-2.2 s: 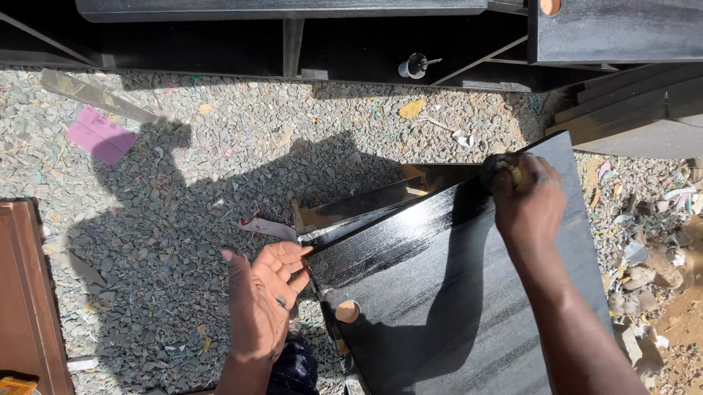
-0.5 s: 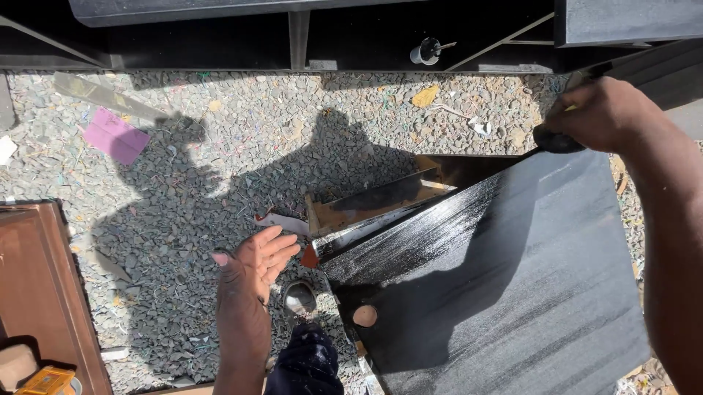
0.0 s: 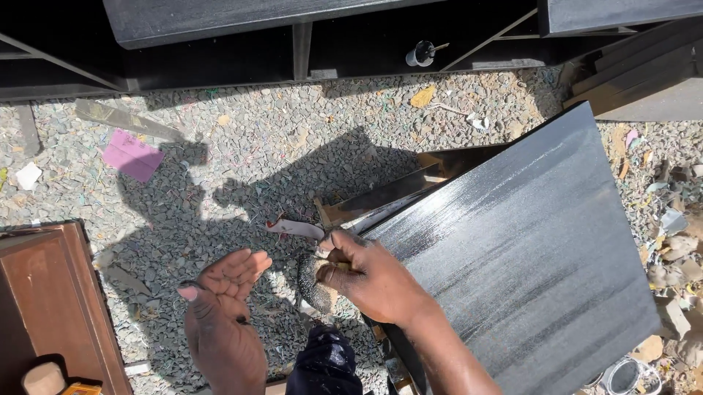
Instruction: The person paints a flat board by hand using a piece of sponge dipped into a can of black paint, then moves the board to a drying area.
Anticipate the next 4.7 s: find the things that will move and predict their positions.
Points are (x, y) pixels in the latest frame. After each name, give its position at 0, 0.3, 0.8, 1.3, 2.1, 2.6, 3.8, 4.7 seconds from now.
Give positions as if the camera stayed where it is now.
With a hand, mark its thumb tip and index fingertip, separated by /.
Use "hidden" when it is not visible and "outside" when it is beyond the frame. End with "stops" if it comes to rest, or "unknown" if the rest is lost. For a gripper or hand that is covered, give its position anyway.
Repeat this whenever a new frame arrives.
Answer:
paint-soaked sponge: (319, 280) (437, 335) outside (558, 388) (510, 337) (508, 347) (585, 246) (468, 256)
left hand: (191, 290)/(240, 256) (289, 328)/(296, 310) outside outside outside outside (533, 327)/(506, 361) (504, 335)/(519, 361)
right hand: (314, 274)/(312, 253) (453, 337)/(441, 321) outside/(565, 386) (565, 392)/(559, 382) (512, 335)/(510, 334) (516, 339)/(524, 346) (593, 245)/(595, 234) (470, 269)/(476, 256)

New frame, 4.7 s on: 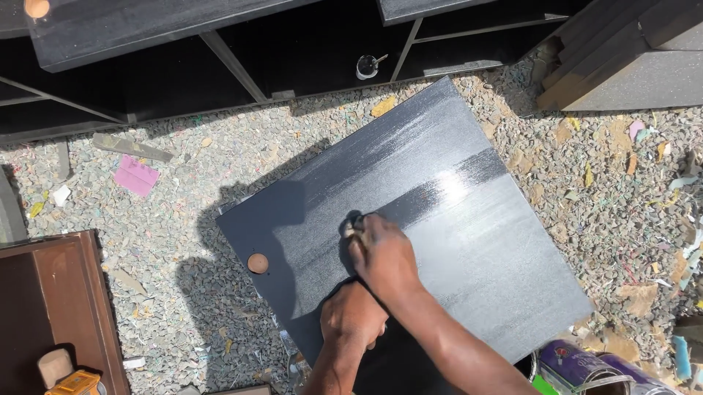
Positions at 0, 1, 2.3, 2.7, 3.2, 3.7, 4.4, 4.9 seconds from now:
paint-soaked sponge: (354, 232) (545, 100) (400, 204) (504, 183) (337, 262) (247, 367) outside (554, 358)
left hand: (377, 306)/(380, 328) (408, 291)/(381, 328) (405, 289)/(381, 327) (401, 291)/(375, 326) (379, 320)/(377, 336) outside outside (306, 384)/(304, 359)
right hand: (356, 243)/(362, 232) (552, 96)/(560, 92) (405, 213)/(402, 203) (504, 178)/(511, 169) (342, 264)/(347, 249) (252, 369)/(259, 362) outside (551, 379)/(559, 356)

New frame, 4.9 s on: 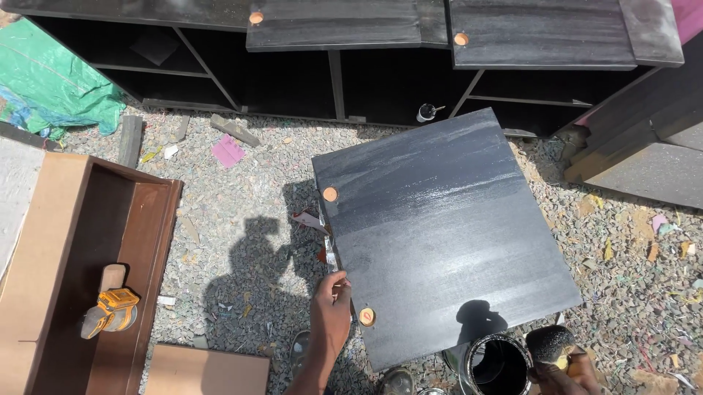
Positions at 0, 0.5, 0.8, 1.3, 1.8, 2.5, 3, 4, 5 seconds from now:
paint-soaked sponge: (549, 346) (593, 335) (618, 330) (632, 332) (608, 318) (381, 90) outside outside (164, 95)
black painted square board: (439, 236) (439, 236) (422, 233) (441, 246) (416, 253) (224, 99) (167, 65) (160, 25) (159, 14)
left hand: (346, 285)/(346, 273) (321, 220)/(320, 213) (300, 166)/(306, 174) (299, 150)/(304, 156) (248, 184)/(252, 185) outside/(42, 82) outside outside/(8, 59) (47, 108)/(85, 117)
right hand: (544, 363)/(554, 345) (571, 329)/(581, 337) (584, 324)/(586, 317) (608, 313)/(606, 311) (554, 325)/(569, 321) (367, 99)/(364, 100) outside/(288, 1) outside (124, 107)/(189, 86)

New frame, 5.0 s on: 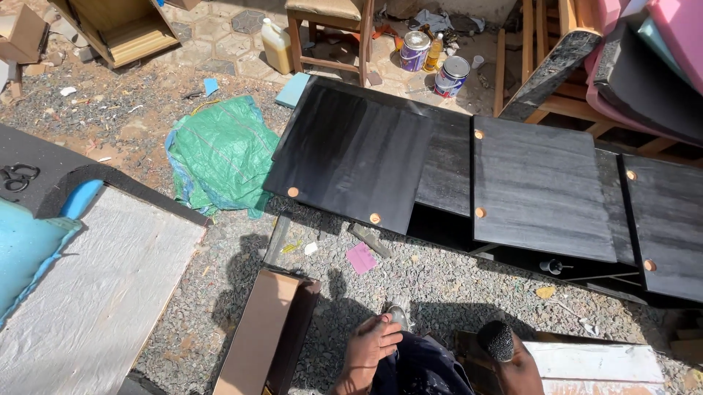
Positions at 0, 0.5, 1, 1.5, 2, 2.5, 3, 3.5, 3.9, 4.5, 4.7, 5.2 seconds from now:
paint-soaked sponge: (497, 340) outside outside outside outside outside outside outside outside outside outside outside
left hand: (386, 318)/(393, 315) outside outside outside outside outside outside outside outside outside outside outside
right hand: (474, 350)/(500, 324) outside outside outside outside outside outside outside outside outside outside outside

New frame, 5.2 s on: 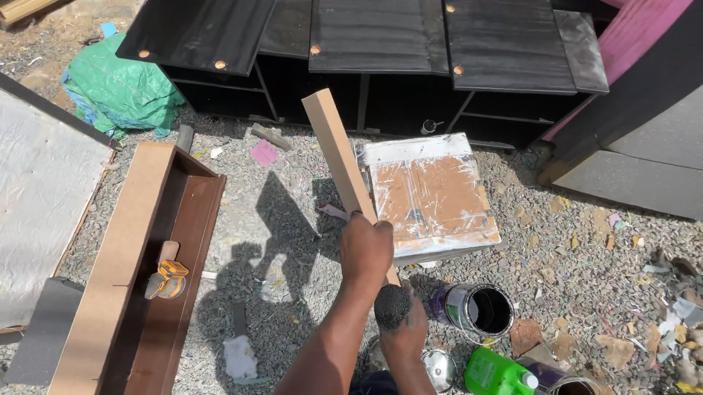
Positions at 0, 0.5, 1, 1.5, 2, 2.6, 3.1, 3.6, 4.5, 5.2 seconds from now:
paint-soaked sponge: (392, 306) (526, 259) (504, 255) (507, 272) (538, 224) (492, 300) (497, 326) (489, 315) (481, 308) (472, 309)
unpainted tan square board: (347, 181) (445, 203) (447, 197) (438, 206) (425, 199) (426, 189) (416, 185) (419, 190) stops
left hand: (385, 225)/(380, 235) (440, 243)/(426, 236) (386, 245)/(376, 235) (373, 214)/(360, 208) (370, 220)/(363, 228) (438, 256)/(440, 260) (455, 257)/(467, 257) (471, 304)/(474, 298) (469, 298)/(466, 290) (460, 290)/(455, 300)
right hand: (388, 309)/(406, 282) (514, 258)/(511, 263) (491, 250)/(485, 263) (495, 263)/(498, 273) (524, 224)/(521, 231) (493, 305)/(498, 309) (508, 332)/(500, 336) (488, 316)/(492, 321) (485, 309)/(482, 311) (480, 309)/(476, 310)

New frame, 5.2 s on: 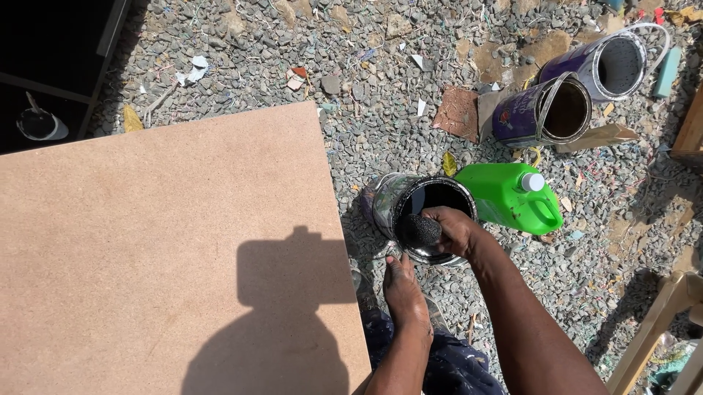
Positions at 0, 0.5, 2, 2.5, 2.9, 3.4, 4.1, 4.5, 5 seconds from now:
paint-soaked sponge: (417, 232) (432, 230) (438, 274) (471, 279) (474, 306) (451, 319) (385, 258) (365, 216) (354, 95)
unpainted tan square board: (176, 269) (176, 269) (154, 319) (179, 313) (180, 311) (185, 302) stops
left hand: (388, 260)/(397, 254) (402, 274)/(387, 251) (370, 268)/(340, 248) (379, 285)/(366, 236) (365, 238)/(346, 212) (260, 217)/(238, 228) (278, 216)/(195, 205) (281, 211)/(195, 201) (281, 218)/(192, 204)
right hand: (421, 217)/(421, 223) (439, 228)/(422, 216) (450, 271)/(427, 253) (476, 281)/(460, 266) (486, 307)/(464, 285) (464, 322)/(444, 282) (398, 261)/(397, 246) (379, 264)/(378, 262) (366, 98)/(364, 84)

